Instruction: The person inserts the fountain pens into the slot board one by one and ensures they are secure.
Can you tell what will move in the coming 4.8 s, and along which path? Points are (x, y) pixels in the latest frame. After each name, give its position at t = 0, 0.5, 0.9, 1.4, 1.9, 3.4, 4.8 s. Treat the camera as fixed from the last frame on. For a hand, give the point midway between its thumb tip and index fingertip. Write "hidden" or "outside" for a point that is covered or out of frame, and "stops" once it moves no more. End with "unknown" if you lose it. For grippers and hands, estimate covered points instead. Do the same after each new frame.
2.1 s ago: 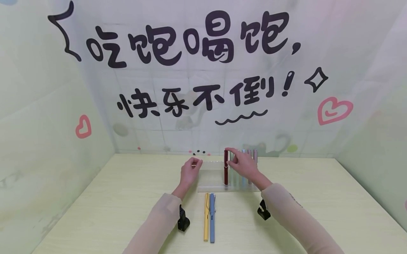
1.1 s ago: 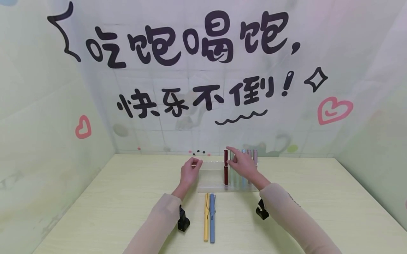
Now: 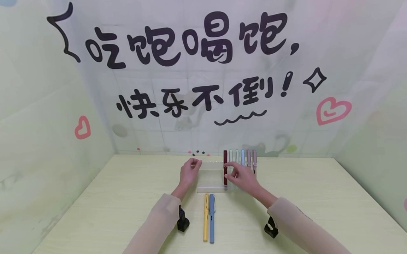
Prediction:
blue fountain pen: (212, 218) (212, 218) (212, 218) (212, 218) (212, 218) (224, 220) (223, 205)
right hand: (219, 170) (219, 178) (217, 184) (212, 193) (207, 197) (210, 202) (209, 185)

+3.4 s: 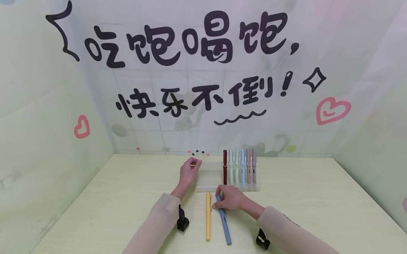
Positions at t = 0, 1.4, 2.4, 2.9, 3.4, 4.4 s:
blue fountain pen: (224, 219) (222, 205) (223, 185) (223, 176) (224, 167) (222, 165)
right hand: (210, 201) (209, 184) (212, 166) (213, 157) (216, 149) (215, 149)

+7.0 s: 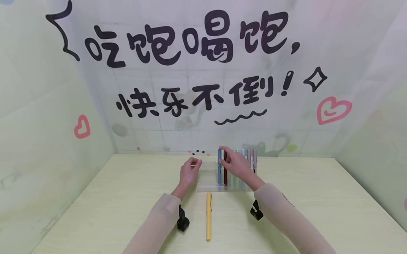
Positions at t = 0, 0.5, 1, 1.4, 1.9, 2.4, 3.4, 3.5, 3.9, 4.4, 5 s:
yellow fountain pen: (209, 217) (209, 217) (209, 217) (209, 217) (209, 217) (208, 216) (208, 218) (208, 218) (214, 220) (214, 218) (216, 209)
right hand: (213, 154) (213, 166) (213, 178) (211, 185) (207, 193) (202, 197) (201, 201) (200, 201) (200, 202) (201, 198) (204, 189)

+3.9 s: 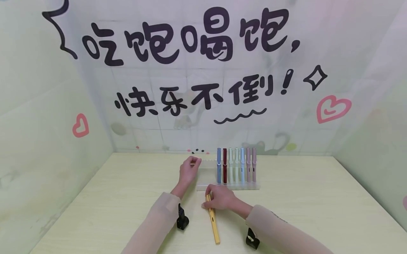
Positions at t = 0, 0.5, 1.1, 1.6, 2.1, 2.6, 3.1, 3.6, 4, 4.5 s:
yellow fountain pen: (213, 219) (213, 217) (216, 208) (216, 198) (215, 185) (216, 175) (217, 168) (216, 163) (216, 165) (214, 167)
right hand: (199, 201) (200, 197) (203, 188) (204, 178) (205, 166) (207, 156) (210, 150) (210, 146) (209, 149) (206, 154)

